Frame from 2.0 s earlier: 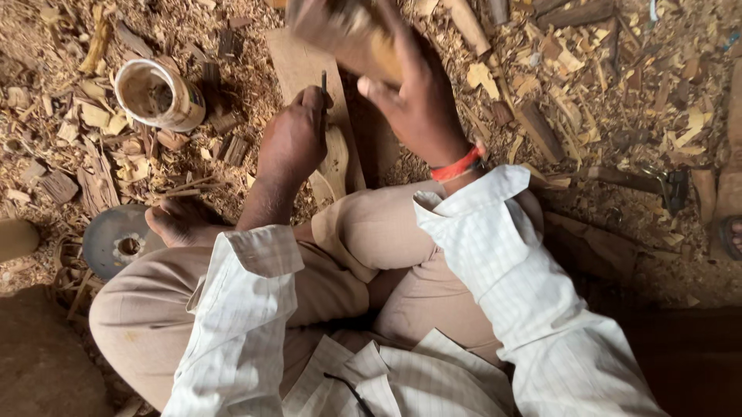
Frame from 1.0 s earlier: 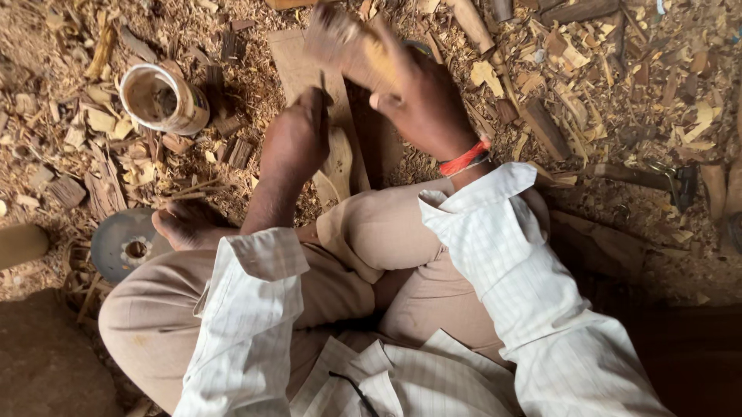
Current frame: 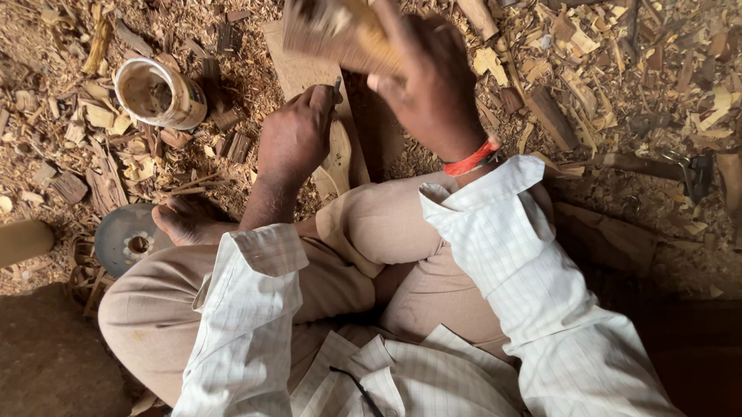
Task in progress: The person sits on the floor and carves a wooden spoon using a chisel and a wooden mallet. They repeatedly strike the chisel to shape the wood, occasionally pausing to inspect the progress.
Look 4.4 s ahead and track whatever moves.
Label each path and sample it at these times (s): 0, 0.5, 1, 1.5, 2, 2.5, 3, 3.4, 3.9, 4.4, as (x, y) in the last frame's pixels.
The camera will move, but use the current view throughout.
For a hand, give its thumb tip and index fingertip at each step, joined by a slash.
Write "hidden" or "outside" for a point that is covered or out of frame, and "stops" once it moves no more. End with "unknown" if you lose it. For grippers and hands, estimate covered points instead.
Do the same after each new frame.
wooden block mallet: (348, 35) (347, 32) (355, 50) (385, 28) (398, 26) (394, 32) (355, 41) (387, 46) (416, 46) (403, 48)
thin metal chisel: (335, 97) (334, 92) (334, 97) (320, 84) (326, 86) (327, 84) (330, 84) (330, 78) (338, 82) (337, 86)
left hand: (330, 108)/(325, 99) (335, 108)/(326, 96) (326, 106)/(322, 96) (328, 97)/(320, 85) (329, 100)/(323, 89) (330, 99)/(324, 86) (329, 97)/(323, 91) (328, 97)/(325, 90) (332, 99)/(327, 91) (329, 104)/(328, 95)
right hand: (377, 71)/outside (374, 81)/(364, 4) (376, 87)/(374, 7) (384, 72)/outside (374, 61)/outside (366, 59)/outside (366, 69)/(380, 9) (377, 65)/(391, 26) (378, 53)/(405, 22) (376, 61)/(406, 5)

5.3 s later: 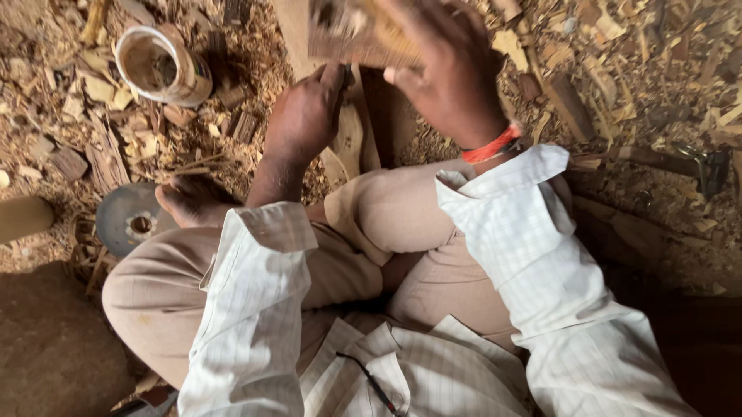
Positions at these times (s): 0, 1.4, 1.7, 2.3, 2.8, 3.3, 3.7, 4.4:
wooden block mallet: (369, 32) (376, 31) (439, 24) (429, 30) (413, 32) (399, 34) (356, 40) (439, 31)
thin metal chisel: (345, 79) (346, 73) (337, 58) (349, 65) (337, 57) (344, 61) (344, 74) (342, 63)
right hand: (392, 64)/outside (393, 70)/outside (410, 37)/(436, 2) (396, 47)/(419, 9) unknown

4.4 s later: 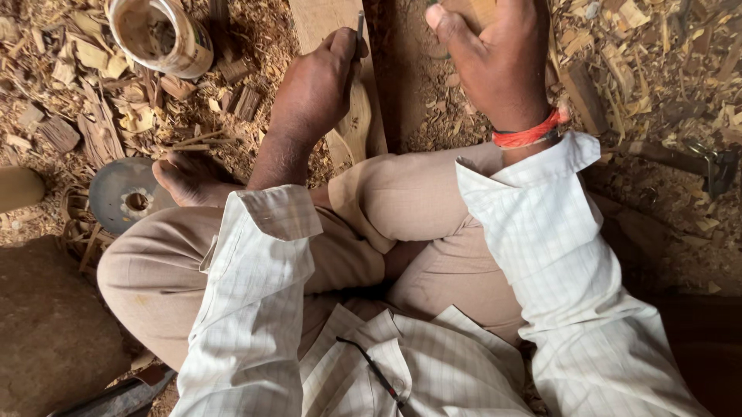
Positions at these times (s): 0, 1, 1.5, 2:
wooden block mallet: (470, 12) (455, 12) (435, 20) hidden
thin metal chisel: (357, 42) (297, 25) (321, 30) (332, 36)
left hand: (351, 61)/(347, 50) (303, 27)/(298, 18) (333, 48)/(326, 33) (339, 56)/(328, 39)
right hand: (437, 13)/(458, 6) (432, 29)/outside (410, 36)/(432, 0) unknown

